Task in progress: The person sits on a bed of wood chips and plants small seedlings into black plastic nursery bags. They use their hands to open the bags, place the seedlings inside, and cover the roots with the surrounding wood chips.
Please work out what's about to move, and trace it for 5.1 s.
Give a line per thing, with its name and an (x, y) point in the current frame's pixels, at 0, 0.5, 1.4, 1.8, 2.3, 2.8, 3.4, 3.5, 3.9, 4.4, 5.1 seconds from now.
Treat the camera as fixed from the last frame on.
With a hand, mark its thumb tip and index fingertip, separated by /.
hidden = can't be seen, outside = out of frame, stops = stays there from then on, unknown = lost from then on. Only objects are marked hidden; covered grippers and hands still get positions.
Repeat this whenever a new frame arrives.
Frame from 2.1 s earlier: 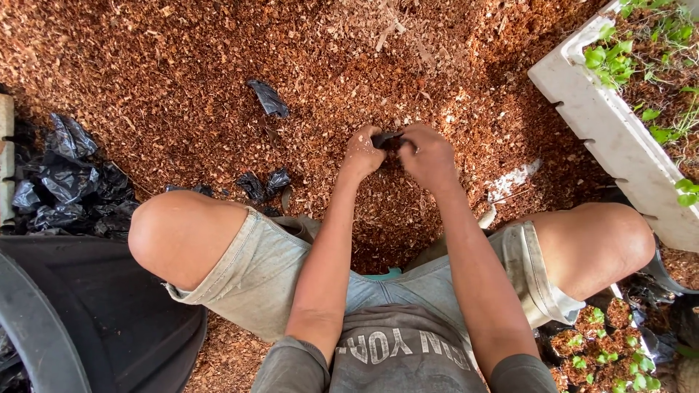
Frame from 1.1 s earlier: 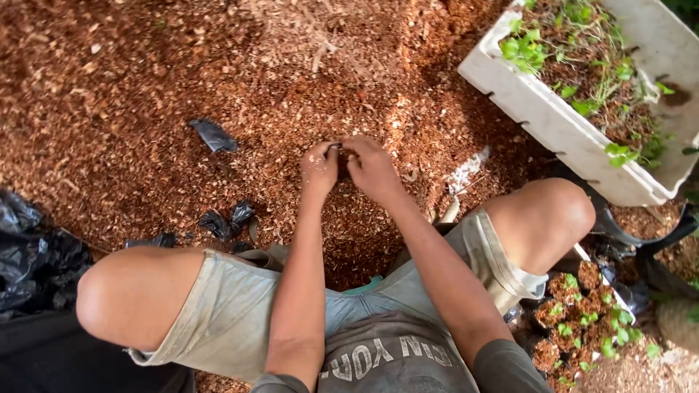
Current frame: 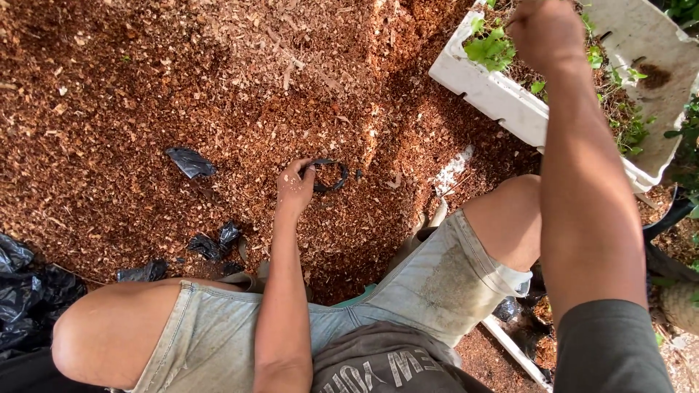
bunch of green seedlings: (631, 131) (631, 131) (631, 131) (595, 110) (622, 68) (381, 74) (363, 88) (363, 88) (363, 88) (351, 94) (350, 90)
left hand: (313, 171)/(312, 162) (311, 172)/(311, 163) (315, 171)/(316, 162) (316, 172)/(314, 163) (314, 169)/(313, 162) (311, 173)/(311, 164) (311, 175)/(311, 164) (311, 172)/(310, 163) (313, 175)/(307, 160) (312, 154)/(310, 139) (321, 167)/(320, 168)
right hand: (526, 25)/(518, 33) (520, 55)/(521, 38) (592, 87)/(612, 89) (587, 112)/(585, 108) (678, 15)/(673, 22) (410, 44)/(408, 24) (415, 125)/(415, 119) (422, 114)/(418, 116) (411, 116)/(415, 121) (379, 104)/(379, 108) (396, 148)/(403, 148)

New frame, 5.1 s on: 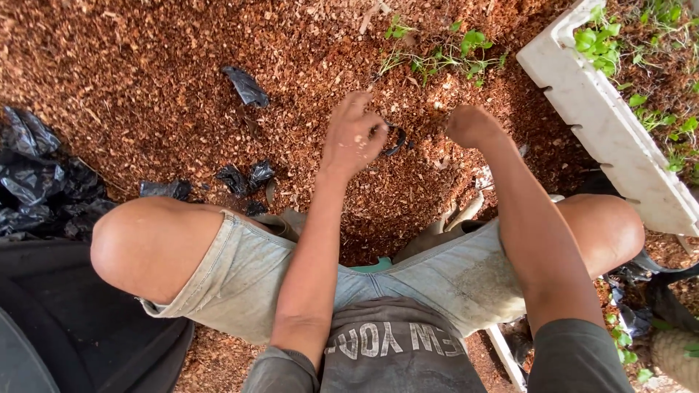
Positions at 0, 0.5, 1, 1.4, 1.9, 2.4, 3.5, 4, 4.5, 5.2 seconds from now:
black plastic nursery bag: (390, 139) (371, 132) (372, 133) (370, 132) (371, 135) (374, 134) (369, 136) (372, 127) stops
small green seedling: hidden hidden (377, 132) (374, 132) (370, 131) (369, 125) (368, 121) (385, 131) (380, 124) (373, 113)
left hand: (386, 127)/(384, 128) (368, 138)/(366, 132) (361, 137)/(365, 129) (365, 136)/(369, 129) (368, 138)/(368, 133) (371, 135)/(369, 130) (368, 130)/(367, 127) (369, 136)/(374, 132) (369, 136)/(374, 133) (367, 114)/(369, 120)
right hand: (452, 131)/(457, 133) (449, 107)/(451, 108) (393, 128)/(387, 125) (385, 132)/(380, 127) (380, 140)/(376, 124) (378, 188)/(391, 157) (396, 142)/(387, 133) (395, 143)/(393, 133) (364, 107)/(356, 107) (383, 176)/(385, 165)

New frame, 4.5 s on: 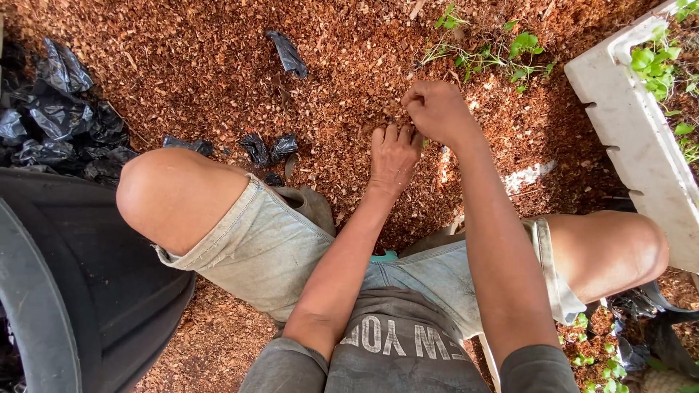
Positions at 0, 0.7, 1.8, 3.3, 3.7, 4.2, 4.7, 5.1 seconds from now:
left hand: (405, 139)/(411, 137) (409, 117)/(411, 123) (399, 134)/(403, 131) (397, 140)/(406, 124) (396, 137)/(405, 118) (398, 138)/(400, 130) (403, 140)/(400, 122) (395, 140)/(397, 108)
right hand: (410, 109)/(402, 108) (411, 181)/(414, 170) (424, 146)/(423, 135) (416, 142)/(420, 126) (421, 143)/(427, 120) (419, 144)/(422, 130) (412, 175)/(418, 167) (424, 129)/(414, 114)

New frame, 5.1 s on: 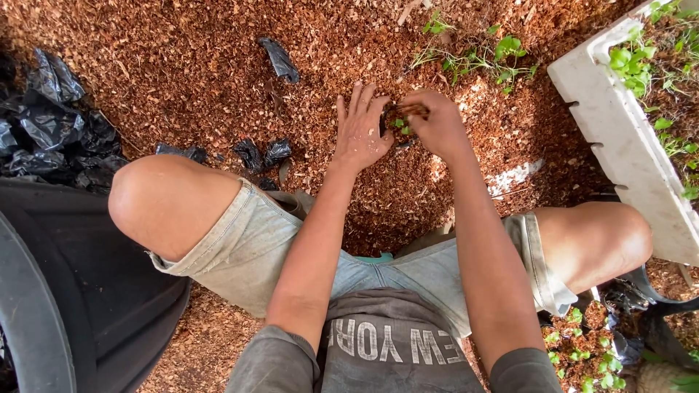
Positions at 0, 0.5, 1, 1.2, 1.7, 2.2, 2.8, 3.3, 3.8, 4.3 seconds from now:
black plastic nursery bag: (401, 128) (404, 132) (401, 133) (402, 128) (402, 128) (399, 130) (403, 131) (403, 130) (420, 127) outside
small green seedling: (401, 126) (401, 126) (402, 132) (403, 125) (405, 127) (405, 127) (406, 128) (403, 129) (429, 125) outside
left hand: (386, 133)/(387, 101) (390, 132)/(389, 131) (389, 136)/(397, 122) (388, 136)/(395, 117) (393, 135)/(397, 114) (382, 128)/(388, 97) (391, 130)/(390, 130) (390, 137)/(395, 124) (386, 130)/(393, 104) (399, 129)/(407, 104)
right hand: (414, 121)/(404, 106) (421, 137)/(417, 125) (410, 137)/(414, 126) (406, 140)/(412, 126) (402, 159)/(410, 149) (428, 134)/(427, 123) (416, 140)/(413, 134) (415, 139)/(418, 134) (434, 141)/(428, 146) outside/(698, 328)

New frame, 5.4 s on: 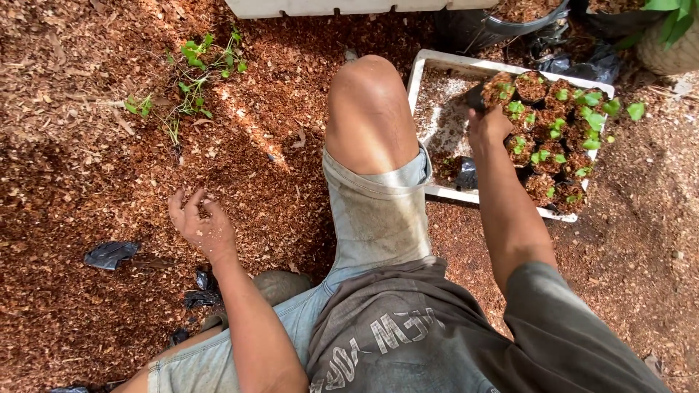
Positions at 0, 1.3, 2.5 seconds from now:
small green seedling: (503, 91) (487, 109) (501, 82)
filled black nursery bag: (464, 174) (483, 186) hidden
right hand: (495, 107)/(493, 115) (491, 198)/(488, 183) (489, 92)/(483, 97)

